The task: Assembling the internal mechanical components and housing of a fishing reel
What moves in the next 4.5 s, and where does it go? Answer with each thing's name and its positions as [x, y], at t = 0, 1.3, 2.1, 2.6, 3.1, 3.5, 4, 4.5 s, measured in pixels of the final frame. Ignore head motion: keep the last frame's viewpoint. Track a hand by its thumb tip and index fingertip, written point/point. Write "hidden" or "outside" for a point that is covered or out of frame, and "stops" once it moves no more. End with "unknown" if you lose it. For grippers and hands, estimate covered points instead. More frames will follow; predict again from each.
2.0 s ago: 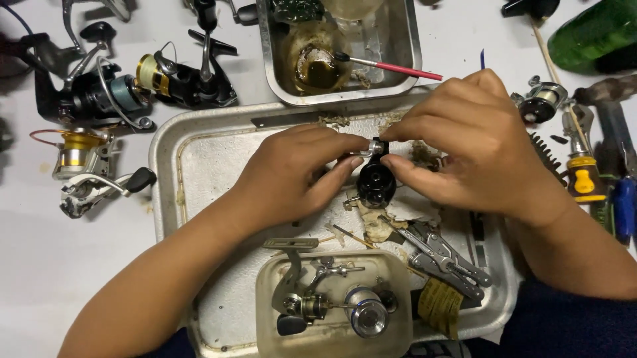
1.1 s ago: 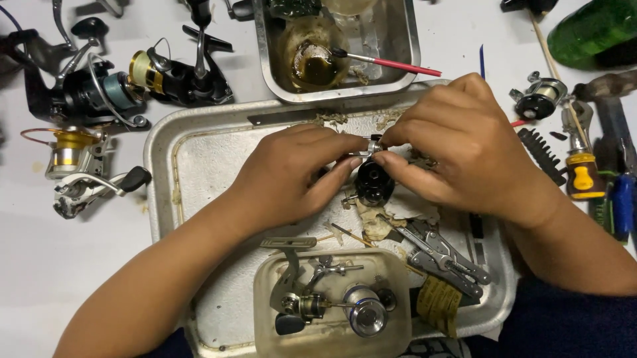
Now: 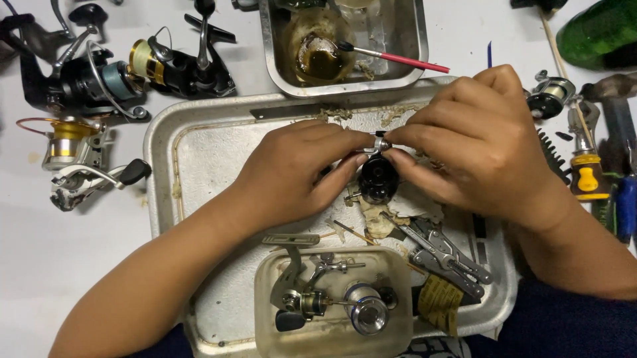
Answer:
silver bail wire arm: [368, 149] [368, 150] [368, 145] [360, 132] stops
small metal line roller: [384, 144] [384, 143] [387, 139] [402, 135] [456, 118] [458, 118] [452, 117] [449, 115]
left hand: [361, 162]/[373, 147] [363, 162]/[374, 145] [361, 157]/[371, 140] [354, 144]/[361, 130] [349, 140]/[355, 131] [344, 140]/[363, 130] stops
right hand: [381, 147]/[397, 136] [384, 151]/[396, 140] [386, 142]/[400, 135] [404, 141]/[407, 131] [468, 124]/[445, 121] [462, 125]/[436, 127] [461, 124]/[431, 125] [458, 122]/[429, 123]

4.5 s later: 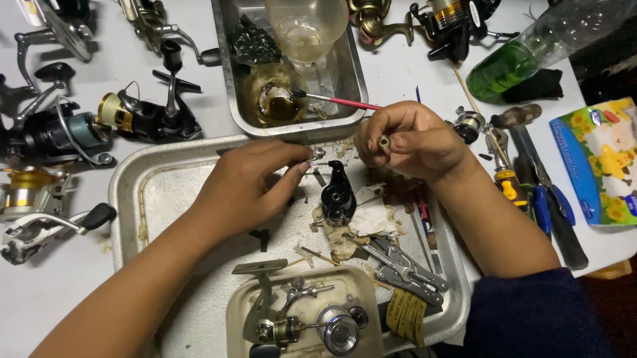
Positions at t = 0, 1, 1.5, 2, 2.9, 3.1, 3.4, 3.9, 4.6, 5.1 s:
small metal line roller: [383, 141] [347, 142] [341, 148] [343, 146] [347, 147] [349, 145] [372, 136] [380, 135] [378, 137] [353, 145]
right hand: [390, 146]/[369, 149] [344, 152]/[345, 140] [341, 149]/[349, 145] [346, 143]/[356, 141] [347, 152]/[350, 140] [348, 151]/[347, 137] [380, 143]/[370, 135] [389, 140]/[375, 142] [387, 143]/[373, 140] [352, 153]/[352, 141]

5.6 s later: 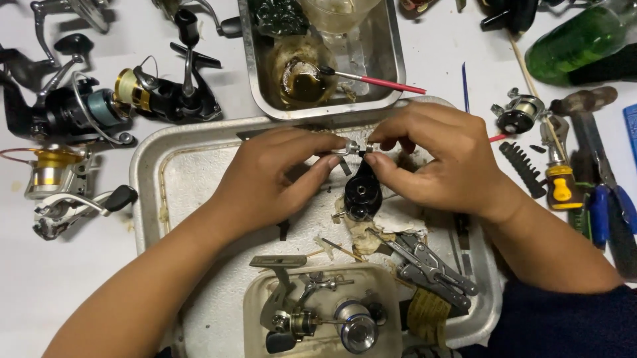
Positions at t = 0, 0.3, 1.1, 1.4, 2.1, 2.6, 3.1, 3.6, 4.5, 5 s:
left hand: [336, 164]/[345, 146] [338, 168]/[348, 151] [337, 171]/[349, 154] [340, 174]/[353, 158] [337, 171]/[351, 154] [336, 172]/[351, 153] [337, 172]/[351, 153] [337, 171]/[352, 154] [339, 173]/[352, 157] [342, 172]/[357, 148]
right hand: [368, 152]/[372, 142] [367, 151]/[375, 144] [363, 160]/[365, 146] [370, 152]/[369, 151] [377, 156]/[377, 154] [374, 156]/[373, 152] [369, 152]/[374, 151] [375, 153]/[382, 146] [362, 157]/[370, 147] [364, 155]/[370, 145]

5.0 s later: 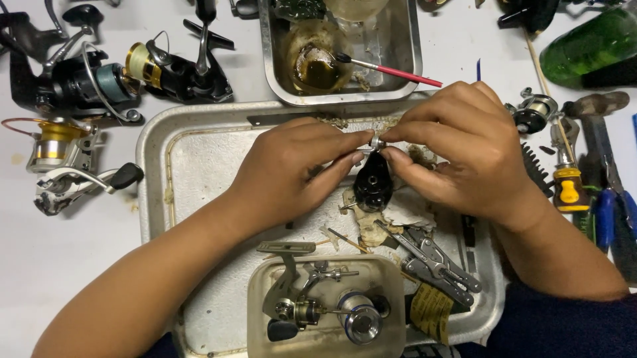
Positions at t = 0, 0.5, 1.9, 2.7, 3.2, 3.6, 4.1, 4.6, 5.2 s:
right hand: [382, 143]/[389, 134] [381, 148]/[389, 138] [382, 148]/[392, 140] [380, 150]/[394, 142] [379, 152]/[394, 138] [378, 151]/[392, 140] [414, 145]/[429, 122] [421, 209]/[417, 206] [421, 200]/[420, 204]

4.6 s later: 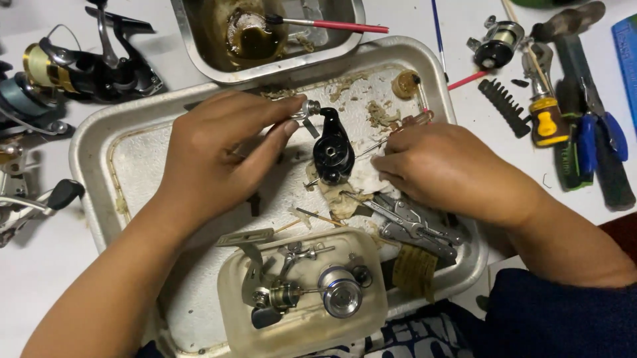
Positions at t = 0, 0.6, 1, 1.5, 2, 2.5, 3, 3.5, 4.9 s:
silver bail wire arm: [302, 112] [305, 113] [307, 125] stops
small metal line roller: [314, 106] [316, 107] [317, 119] [318, 120] [332, 121] [321, 123] [319, 124] [320, 123] [323, 121]
left hand: [294, 127]/[303, 106] [296, 127]/[303, 116] [301, 138]/[305, 125] stops
right hand: [388, 172]/[384, 170] [380, 164]/[384, 167] [322, 139]/[322, 111] [324, 120]/[324, 112] [331, 128]/[334, 112] [321, 124]/[324, 116] [318, 126]/[321, 112] [319, 128]/[321, 117] [332, 116]/[333, 108]

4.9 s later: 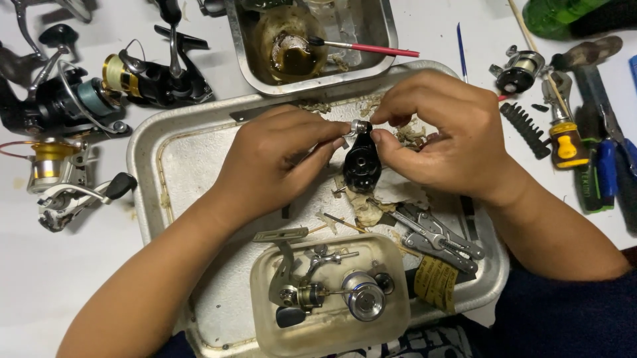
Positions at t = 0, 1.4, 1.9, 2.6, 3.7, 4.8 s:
small metal line roller: [362, 127] [375, 118] [377, 116] [359, 127] [355, 119] [354, 118]
left hand: [338, 145]/[349, 133] [340, 143]/[348, 132] [340, 142]/[346, 132] [341, 144]/[347, 134] [336, 135]/[343, 126] [335, 133]/[343, 125]
right hand: [372, 123]/[374, 116] [375, 127]/[378, 111] [375, 129]/[377, 109] [359, 131]/[363, 119] [446, 90]/[436, 82] [406, 101]/[410, 98]

